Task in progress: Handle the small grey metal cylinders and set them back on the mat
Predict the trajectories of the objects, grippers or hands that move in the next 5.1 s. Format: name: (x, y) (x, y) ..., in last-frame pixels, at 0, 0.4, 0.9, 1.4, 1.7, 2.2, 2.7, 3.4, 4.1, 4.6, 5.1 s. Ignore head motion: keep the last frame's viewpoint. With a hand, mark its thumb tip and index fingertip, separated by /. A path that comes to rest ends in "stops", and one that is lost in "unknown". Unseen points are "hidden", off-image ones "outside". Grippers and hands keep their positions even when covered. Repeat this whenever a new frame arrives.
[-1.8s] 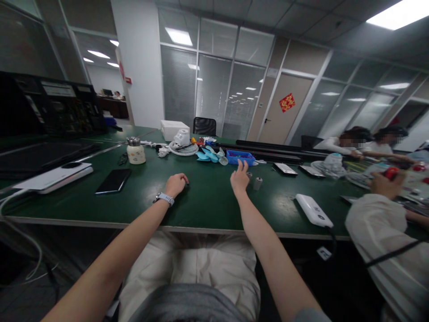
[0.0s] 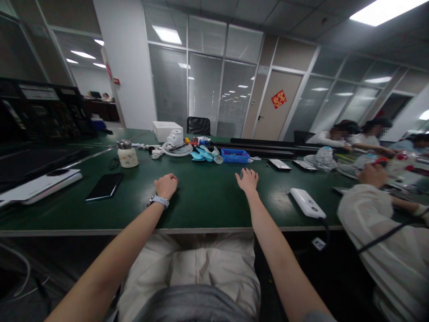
small grey metal cylinder: hidden hidden hidden hidden (252, 178) (198, 175) (187, 179) stops
left hand: (173, 180)/(178, 182) (174, 180)/(178, 183) (174, 180)/(178, 183) (174, 180)/(178, 183) (174, 180)/(178, 183) (178, 174)/(180, 175) (185, 174)/(187, 173) (182, 175)/(181, 177) (173, 175)/(174, 174) (167, 175)/(172, 178) (167, 176)/(173, 179)
right hand: (238, 174)/(243, 169) (238, 174)/(242, 170) (239, 175)/(240, 174) (247, 176)/(249, 171) (249, 183)/(259, 175) (197, 180)/(202, 166) (183, 183)/(188, 170) (184, 185)/(191, 172) (184, 185)/(189, 178) stops

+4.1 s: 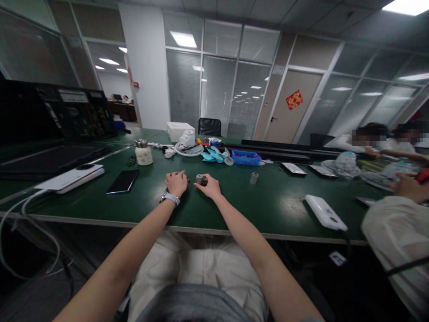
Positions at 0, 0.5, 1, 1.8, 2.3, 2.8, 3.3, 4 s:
small grey metal cylinder: (200, 180) (200, 179) (201, 180) (207, 175) (208, 174) (209, 175) (207, 177) (205, 180)
right hand: (195, 184)/(200, 178) (195, 182)/(199, 178) (196, 182)/(199, 178) (207, 171)/(205, 176) (213, 169)/(208, 173) (212, 168)/(209, 174) (205, 174)/(211, 179) (200, 179)/(208, 181)

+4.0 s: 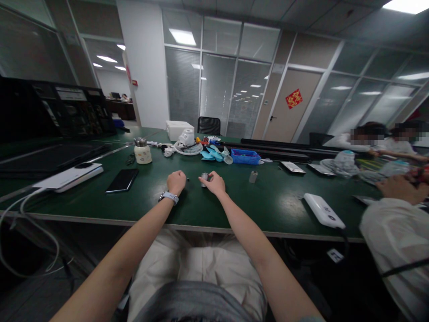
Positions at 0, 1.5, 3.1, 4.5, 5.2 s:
small grey metal cylinder: (204, 179) (215, 174) (208, 176) stops
right hand: (200, 178)/(208, 179) (211, 168)/(209, 173) (203, 175)/(205, 176) (200, 182)/(208, 175) (203, 178)/(208, 176)

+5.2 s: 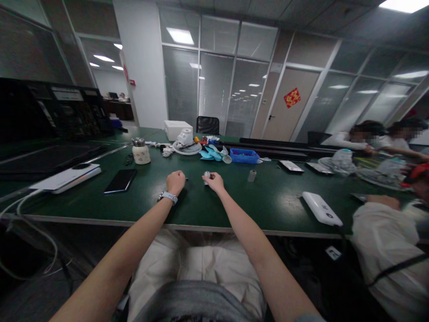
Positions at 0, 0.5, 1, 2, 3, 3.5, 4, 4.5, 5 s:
small grey metal cylinder: (206, 177) (208, 177) (208, 177) (256, 179) (255, 182) (255, 182) (255, 182) (255, 182) (259, 179)
right hand: (202, 177)/(207, 175) (203, 179)/(209, 175) (204, 178)/(207, 176) (251, 178)/(262, 172) (195, 181)/(189, 179) (264, 176)/(259, 172) (261, 175)/(256, 172) (257, 176)/(255, 174) (262, 178)/(258, 174)

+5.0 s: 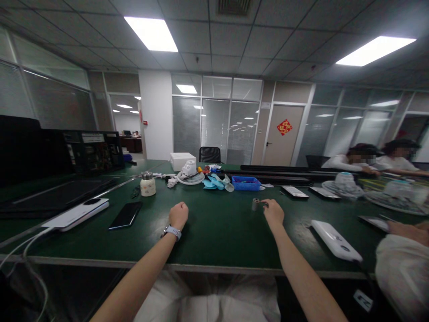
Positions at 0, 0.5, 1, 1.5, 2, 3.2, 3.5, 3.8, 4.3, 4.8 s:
small grey metal cylinder: (255, 205) (255, 205) (255, 205) (255, 205) (255, 205) (255, 205) (255, 205) (255, 205) (255, 202) (211, 206)
left hand: (183, 205)/(188, 210) (183, 206)/(187, 210) (182, 205)/(187, 210) (182, 206)/(187, 210) (183, 206)/(187, 210) (183, 206)/(187, 210) (182, 206)/(187, 210) (183, 206)/(187, 211) (184, 206)/(188, 211) (205, 207)/(207, 203)
right hand: (266, 207)/(262, 203) (268, 204)/(264, 199) (270, 200)/(265, 196) (269, 200)/(265, 197) (270, 201)/(267, 200) (269, 200)/(266, 199) (270, 200)/(267, 198) (269, 199)/(267, 197) (252, 200)/(255, 199) (208, 209)/(211, 196)

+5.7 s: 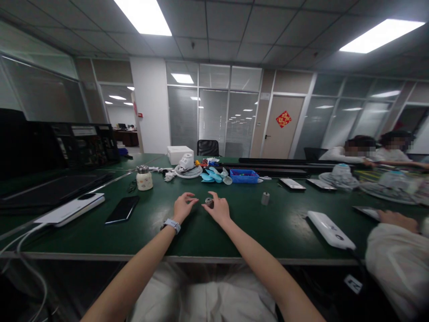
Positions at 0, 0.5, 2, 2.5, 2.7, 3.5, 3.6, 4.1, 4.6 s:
small grey metal cylinder: (209, 202) (212, 202) (221, 199) stops
left hand: (198, 199)/(194, 196) (197, 202)/(195, 200) (186, 194)/(188, 201) (187, 195)/(189, 200) (187, 195)/(188, 199) (185, 197)/(188, 196) stops
right hand: (203, 205)/(209, 193) (206, 209)/(213, 196) (224, 191)/(221, 197) (225, 193)/(220, 198) stops

